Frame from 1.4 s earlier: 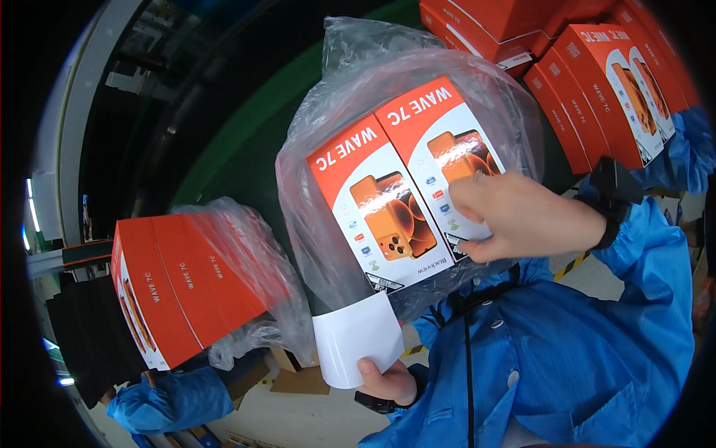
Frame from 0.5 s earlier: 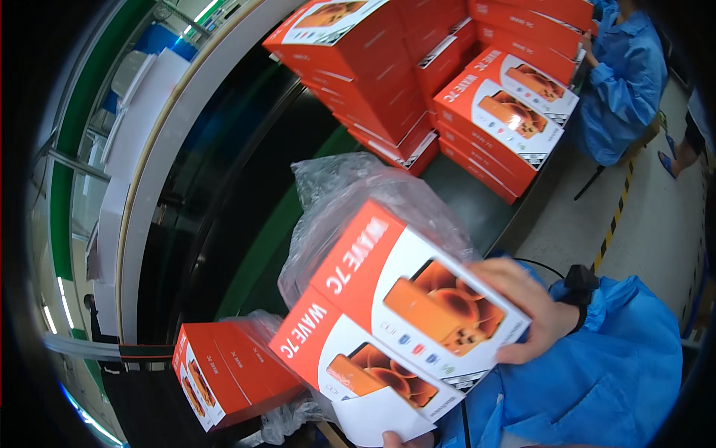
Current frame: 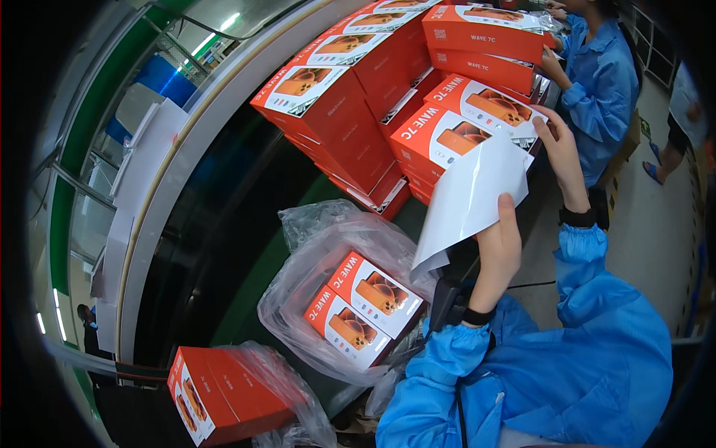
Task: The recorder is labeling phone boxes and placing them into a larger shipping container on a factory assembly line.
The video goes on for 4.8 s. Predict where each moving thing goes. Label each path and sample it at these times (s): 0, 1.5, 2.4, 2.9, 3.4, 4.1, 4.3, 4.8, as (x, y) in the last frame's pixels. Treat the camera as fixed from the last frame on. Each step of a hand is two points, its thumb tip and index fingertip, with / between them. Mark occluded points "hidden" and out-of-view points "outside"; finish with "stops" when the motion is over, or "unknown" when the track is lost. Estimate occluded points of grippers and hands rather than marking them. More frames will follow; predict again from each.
left hand: (500, 193)/(497, 183) (414, 406)/(407, 402) (391, 395)/(386, 401) (416, 401)/(419, 405) outside/(342, 445) (95, 313)/(93, 304) (185, 399)/(179, 388) (372, 443)/(370, 440)
right hand: (532, 119)/(532, 112) (442, 370)/(437, 369) (438, 376)/(434, 376) (440, 367)/(437, 366) (433, 358)/(429, 358) (471, 308)/(470, 307) (468, 332)/(464, 330) (95, 280)/(90, 260)

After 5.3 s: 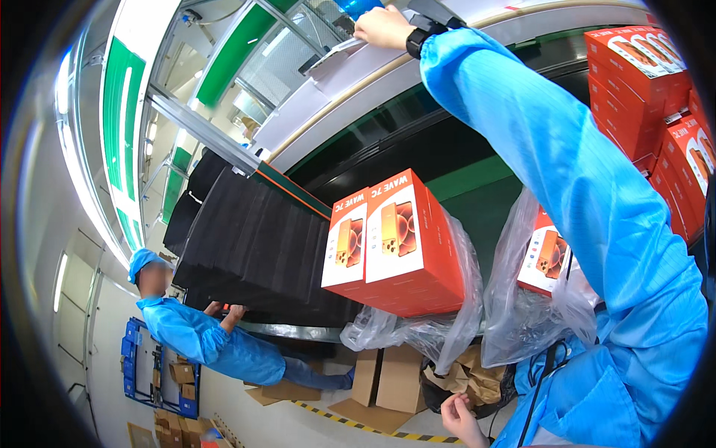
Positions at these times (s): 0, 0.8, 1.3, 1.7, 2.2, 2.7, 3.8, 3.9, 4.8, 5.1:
sheet of black triangular labels: (336, 58) (342, 22) (380, 61) (556, 321) (448, 259) hidden (623, 279) (628, 297) (596, 301) (588, 297)
sheet of black triangular labels: hidden hidden hidden hidden hidden (478, 260) (492, 252) stops
left hand: (462, 398)/(457, 392) (462, 382)/(464, 379) (482, 295)/(476, 286) (490, 304)/(523, 263) (471, 292)/(436, 259) (476, 270)/(462, 270) (585, 322)/(579, 315) (597, 326)/(594, 312) (593, 323)/(590, 317) (591, 320)/(587, 311)
right hand: (362, 38)/(358, 28) outside outside (600, 376)/(594, 372) (587, 292)/(581, 265) (623, 274)/(611, 252) (646, 257)/(641, 248) (641, 278)/(637, 274) (608, 316)/(608, 301) (603, 311)/(604, 301)

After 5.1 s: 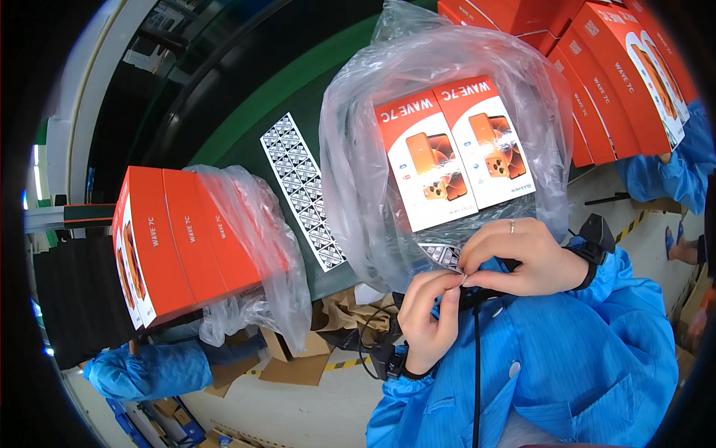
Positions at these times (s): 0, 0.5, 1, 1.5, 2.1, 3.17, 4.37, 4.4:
sheet of black triangular labels: (445, 260) (393, 280) (394, 280) (394, 280) (428, 276) (468, 252) (434, 261) (433, 261)
left hand: (458, 287)/(449, 277) (388, 296)/(371, 291) (391, 295)/(373, 289) (390, 297)/(372, 292) (434, 286)/(401, 280) (452, 261)/(437, 249) (425, 265)/(408, 259) (423, 266)/(407, 259)
right hand: (473, 286)/(473, 271) (435, 222)/(441, 217) (433, 218)/(440, 215) (434, 216)/(439, 205) (452, 262)/(456, 246) (480, 254)/(484, 244) (493, 196)/(500, 188) (493, 195)/(500, 186)

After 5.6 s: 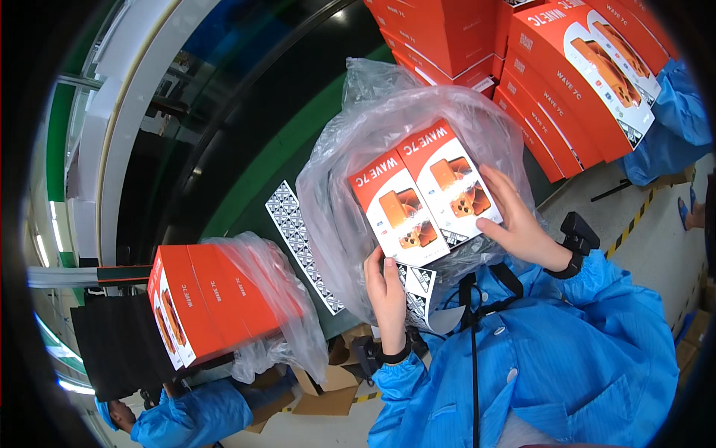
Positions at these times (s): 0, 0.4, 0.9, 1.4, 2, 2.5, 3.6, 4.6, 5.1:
orange and white WAVE 7C phone box: (397, 211) (399, 217) (397, 234) (403, 269) (627, 45) (627, 38) hidden hidden hidden
orange and white WAVE 7C phone box: (451, 181) (460, 178) (487, 204) (629, 233) (646, 46) hidden hidden hidden hidden
clear plastic bag: (408, 185) (408, 185) (408, 185) (408, 185) (408, 185) (408, 185) (435, 338) (409, 327) (399, 329)
sheet of black triangular labels: (423, 300) (436, 307) (437, 333) (452, 406) (655, 231) (645, 255) (490, 337) (402, 190) (424, 183)
left hand: (389, 260)/(384, 248) (393, 277)/(388, 256) (390, 287)/(359, 261) (342, 359)/(345, 295) (633, 124)/(561, 59) (582, 254)/(565, 238) (448, 379)/(450, 342) (415, 313)/(407, 305) (394, 331)/(391, 329)
right hand: (474, 228)/(474, 178) (494, 222)/(489, 170) (525, 243)/(509, 194) (654, 237)/(609, 184) (668, 76)/(666, 72) (560, 276)/(560, 242) (490, 335)/(482, 328) (403, 150)/(402, 114) (415, 197)/(394, 176)

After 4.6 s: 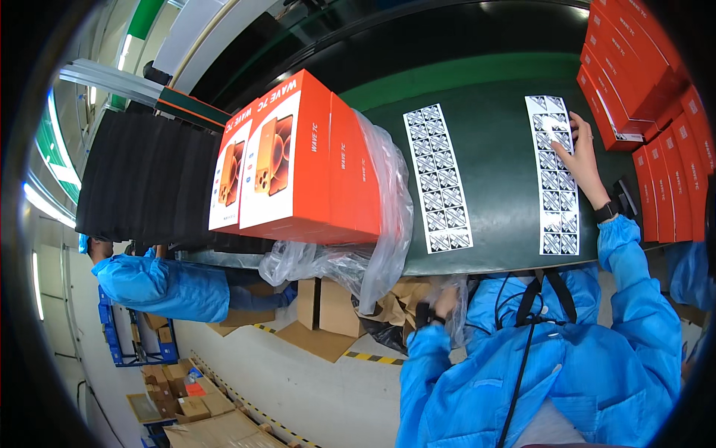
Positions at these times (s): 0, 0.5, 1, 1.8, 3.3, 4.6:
sheet of black triangular labels: (554, 174) (593, 177) (593, 177) (593, 177) (562, 244) (514, 293)
orange and white WAVE 7C phone box: (229, 170) (229, 170) (229, 170) (234, 189) (519, 207) (519, 207)
orange and white WAVE 7C phone box: (274, 153) (274, 153) (274, 153) (300, 144) (580, 210) (580, 210)
orange and white WAVE 7C phone box: (347, 166) (347, 166) (347, 166) (347, 217) hidden hidden
left hand: (461, 295)/(457, 283) (436, 300)/(434, 297) (443, 298)/(444, 301) (224, 212)/(248, 181) (548, 290)/(541, 250) (514, 319)/(495, 294)
right hand: (559, 144)/(572, 116) (557, 187)/(552, 158) (572, 191)/(568, 155) (337, 127)/(333, 122) (580, 347)/(574, 342) (536, 317)/(543, 301)

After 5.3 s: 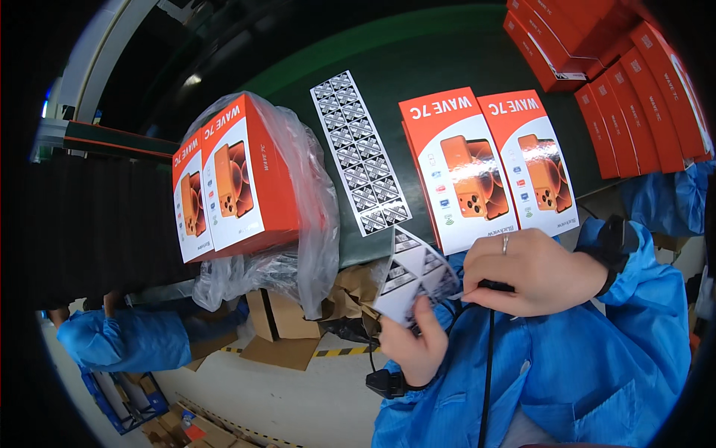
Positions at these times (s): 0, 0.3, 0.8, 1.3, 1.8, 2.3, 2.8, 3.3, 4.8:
sheet of black triangular labels: (414, 280) (383, 284) (385, 277) (386, 285) (472, 257) (521, 273) (463, 278) (466, 278) (701, 157)
left hand: (420, 299)/(401, 292) (390, 306)/(365, 297) (390, 303)/(364, 291) (389, 310)/(354, 302) (438, 319)/(423, 303) (488, 305)/(476, 293) (451, 314)/(397, 308) (455, 318)/(395, 312) (696, 163)/(690, 156)
right hand: (475, 295)/(479, 283) (469, 240)/(471, 237) (468, 241)/(470, 239) (467, 240)/(475, 224) (492, 265)/(509, 250) (530, 299)/(533, 279) (551, 243)/(551, 236) (543, 235)/(547, 235) unknown

